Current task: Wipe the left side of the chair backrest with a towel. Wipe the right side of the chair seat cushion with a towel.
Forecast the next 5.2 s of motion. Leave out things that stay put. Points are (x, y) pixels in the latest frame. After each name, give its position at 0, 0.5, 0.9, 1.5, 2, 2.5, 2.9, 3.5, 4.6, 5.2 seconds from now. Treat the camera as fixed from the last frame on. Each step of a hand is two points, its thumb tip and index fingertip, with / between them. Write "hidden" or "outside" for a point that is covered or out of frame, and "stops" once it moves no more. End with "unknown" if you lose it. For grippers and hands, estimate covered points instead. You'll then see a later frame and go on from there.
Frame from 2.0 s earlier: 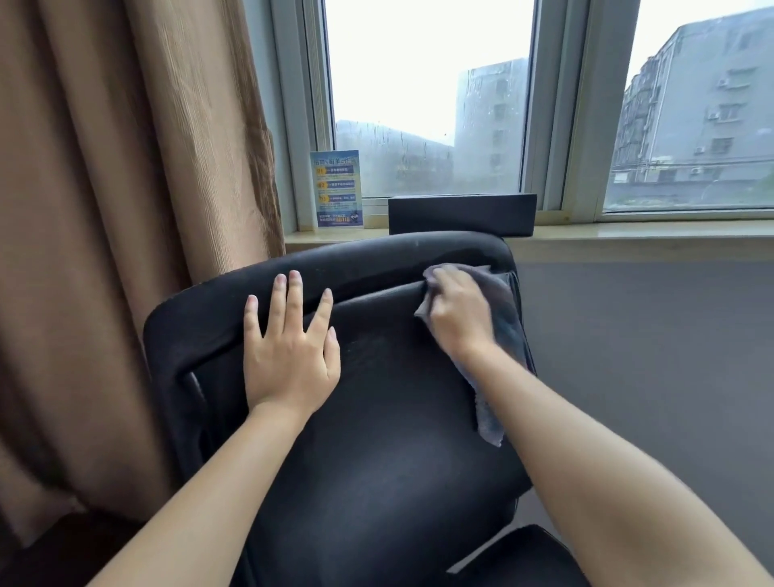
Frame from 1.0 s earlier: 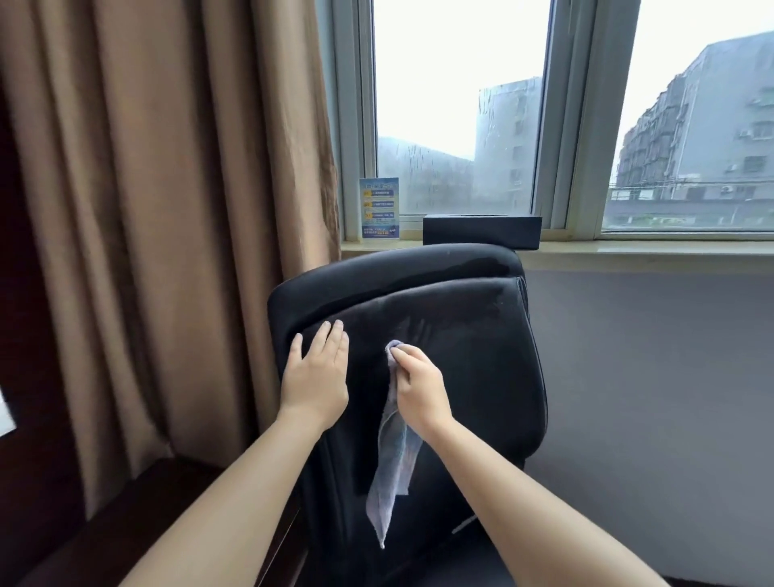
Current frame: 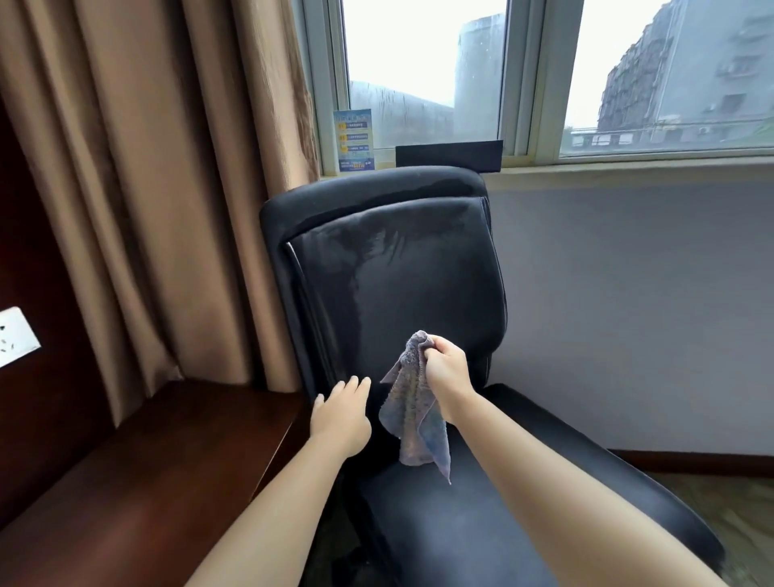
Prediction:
grey-purple towel: (415, 405) (491, 526) (494, 567) (489, 567) (449, 539) (489, 548) outside outside outside outside
black leather swivel chair: (417, 393) (417, 393) (417, 393) (443, 426) (483, 420) (518, 440) (527, 437) (534, 446) (567, 467) (556, 471)
left hand: (358, 410)/(363, 370) (420, 534)/(431, 487) outside/(466, 544) outside/(462, 551) outside/(426, 516) outside/(487, 546) outside/(475, 558) outside/(462, 545) outside outside
right hand: (426, 356)/(410, 355) (510, 490)/(490, 473) (539, 575)/(507, 558) (515, 583)/(508, 547) (475, 561)/(473, 569) (499, 582)/(486, 541) outside outside/(506, 586) outside outside

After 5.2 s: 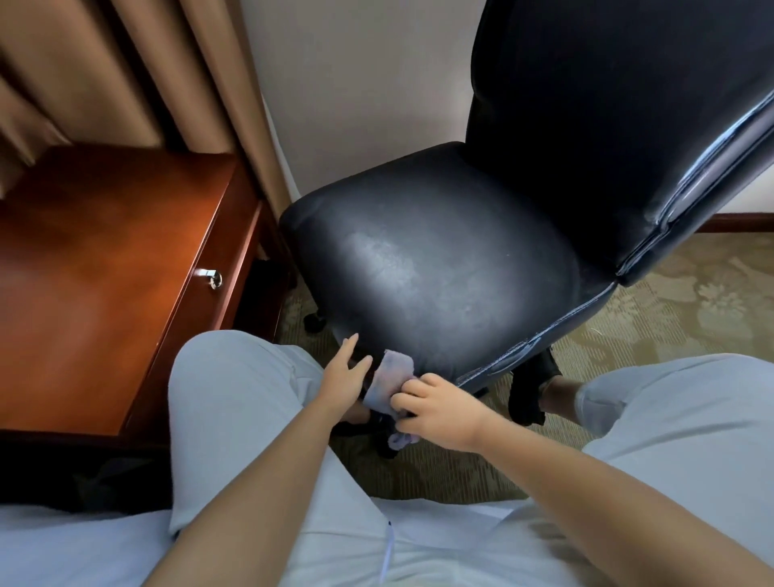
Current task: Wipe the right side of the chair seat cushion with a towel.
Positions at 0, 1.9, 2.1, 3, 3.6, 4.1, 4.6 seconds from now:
grey-purple towel: (389, 387) hidden (400, 382) (459, 369) (497, 359) (471, 371) (456, 379)
black leather swivel chair: (514, 218) hidden (517, 221) (527, 220) (529, 223) (536, 227) (538, 228)

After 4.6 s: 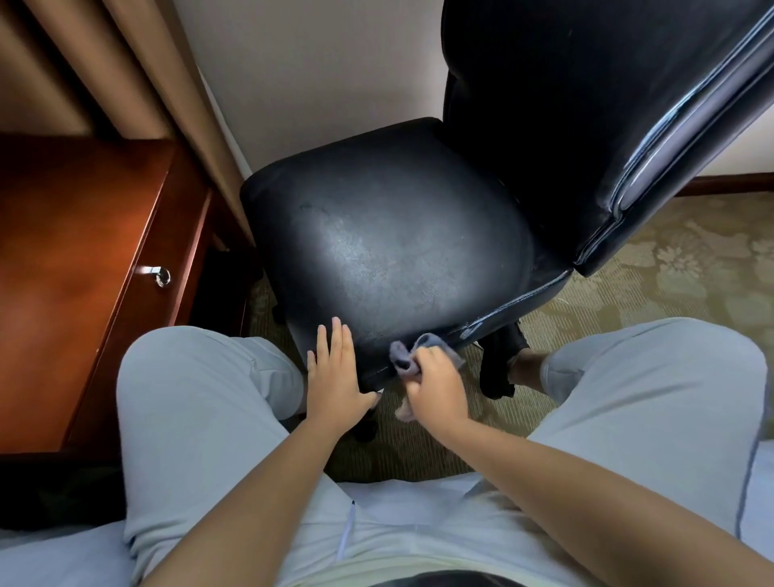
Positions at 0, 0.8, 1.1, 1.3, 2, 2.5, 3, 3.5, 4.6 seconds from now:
grey-purple towel: (417, 361) (441, 336) (457, 325) (424, 333) (433, 335) (418, 343) (480, 322) (488, 319) (457, 318)
black leather swivel chair: (490, 203) (493, 205) (497, 209) (498, 207) (499, 210) (500, 214) (502, 215) stops
left hand: (384, 388)/(342, 322) (379, 375)/(349, 317) (376, 378)/(357, 319) (379, 374)/(363, 318) (375, 385)/(372, 327) (367, 365)/(368, 312) (381, 350)/(378, 302) (412, 348)/(409, 296) (381, 352)/(395, 298)
right hand: (410, 370)/(410, 368) (429, 348)/(431, 342) (443, 336)/(445, 328) (408, 352)/(410, 333) (430, 350)/(426, 328) (411, 369)/(409, 353) (472, 333)/(474, 320) (486, 326)/(486, 318) (444, 344)/(440, 330)

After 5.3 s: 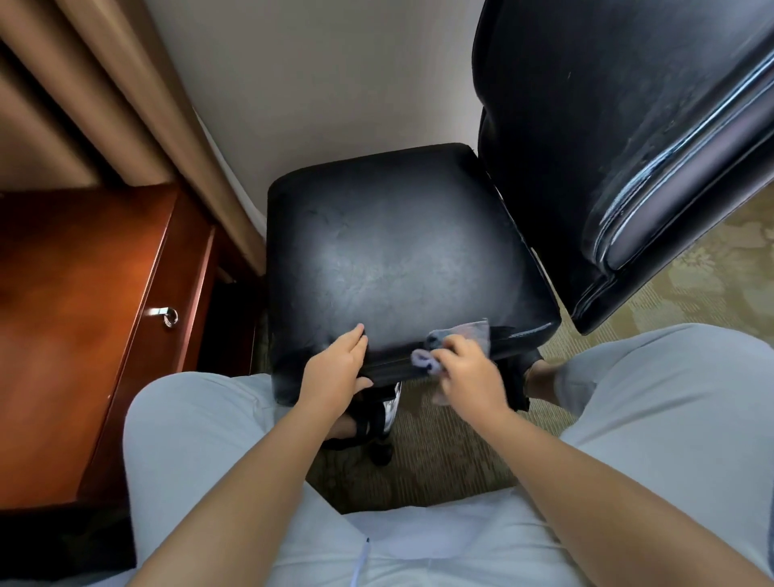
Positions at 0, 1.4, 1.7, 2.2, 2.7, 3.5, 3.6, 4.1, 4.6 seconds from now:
grey-purple towel: (447, 349) (425, 370) (435, 360) (434, 352) (388, 382) (431, 359) (405, 359) (376, 379) (350, 408)
black leather swivel chair: (498, 236) (499, 234) (502, 233) (499, 232) (498, 232) (493, 234) (491, 233) (483, 225) (474, 223)
left hand: (374, 372)/(366, 324) (390, 367)/(371, 324) (390, 370)/(373, 325) (379, 373)/(370, 321) (372, 374)/(367, 326) (358, 383)/(352, 329) (355, 387)/(349, 331) (337, 397)/(339, 345) (299, 401)/(286, 344)
right hand: (440, 380)/(436, 368) (437, 360)/(420, 343) (439, 373)/(434, 346) (439, 373)/(429, 346) (396, 384)/(392, 370) (443, 370)/(437, 350) (414, 378)/(410, 359) (387, 390)/(382, 374) (362, 424)/(354, 407)

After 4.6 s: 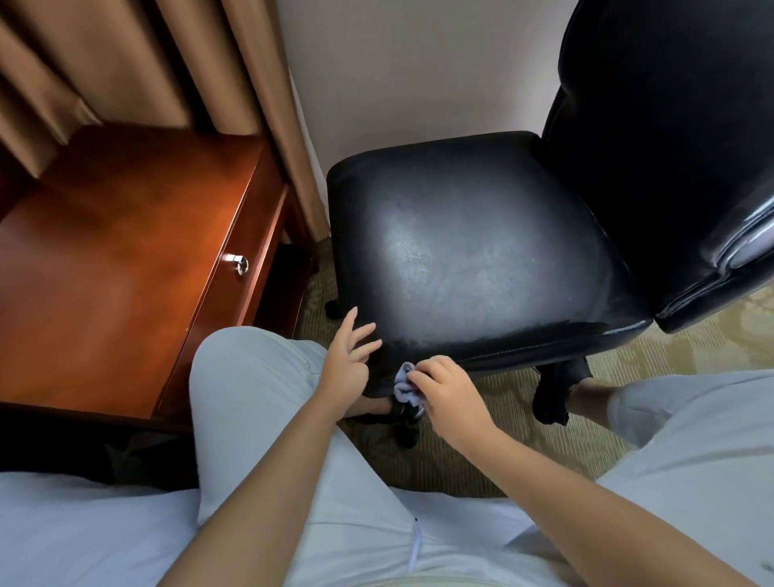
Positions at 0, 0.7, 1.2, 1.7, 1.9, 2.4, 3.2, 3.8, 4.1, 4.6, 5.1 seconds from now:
grey-purple towel: (409, 386) (478, 362) (487, 352) (485, 360) (506, 356) (521, 353) (534, 368) (540, 369) (561, 363) (527, 360) (598, 346)
black leather swivel chair: (577, 224) (581, 222) (586, 224) (587, 232) (591, 235) (593, 240) (597, 243) (598, 240) (601, 242) (592, 242) (601, 239)
left hand: (360, 369)/(354, 311) (389, 375)/(395, 323) (417, 389)/(421, 338) (413, 375)/(420, 328) (404, 363)/(413, 313) (453, 373)/(459, 318) (462, 384)/(490, 326) (460, 386)/(493, 328) (465, 381)/(493, 323) (456, 388)/(477, 336) (540, 357)/(547, 310)
right hand: (418, 404)/(414, 386) (486, 377)/(486, 353) (498, 362)/(497, 347) (495, 373)/(496, 354) (516, 372)/(516, 351) (537, 364)/(534, 343) (554, 360)/(552, 352) (563, 358)/(560, 350) (566, 368)/(570, 356) (544, 354)/(545, 341) (613, 346)/(619, 332)

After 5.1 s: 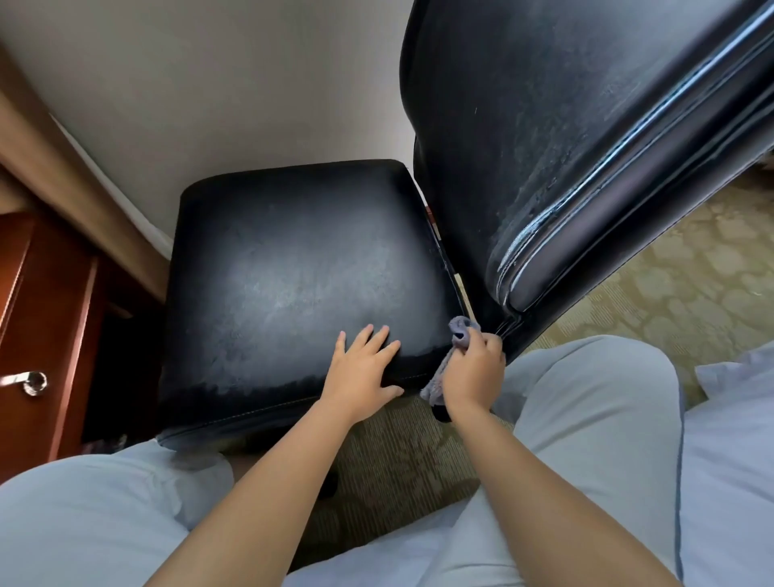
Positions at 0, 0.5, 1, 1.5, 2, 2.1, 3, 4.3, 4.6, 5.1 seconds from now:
grey-purple towel: (452, 351) (449, 333) (445, 337) (441, 294) (435, 285) (436, 281) (426, 247) (428, 259) (413, 233) (421, 249)
black leather swivel chair: (426, 252) (423, 248) (424, 249) (421, 242) (419, 240) (417, 238) (415, 228) (412, 226) stops
left hand: (403, 381)/(400, 331) (403, 382)/(406, 327) (399, 387)/(397, 310) (410, 380)/(397, 301) (412, 380)/(399, 300) (411, 377)/(395, 297) (420, 361)/(396, 281) (405, 326)/(386, 253) stops
right hand: (464, 348)/(466, 332) (450, 343)/(468, 318) (450, 349)/(462, 319) (439, 303)/(459, 278) (434, 292)/(451, 267) (434, 290)/(448, 263) (423, 252)/(436, 234) (422, 263)/(439, 245) (408, 230)/(429, 220) (419, 247)/(436, 237)

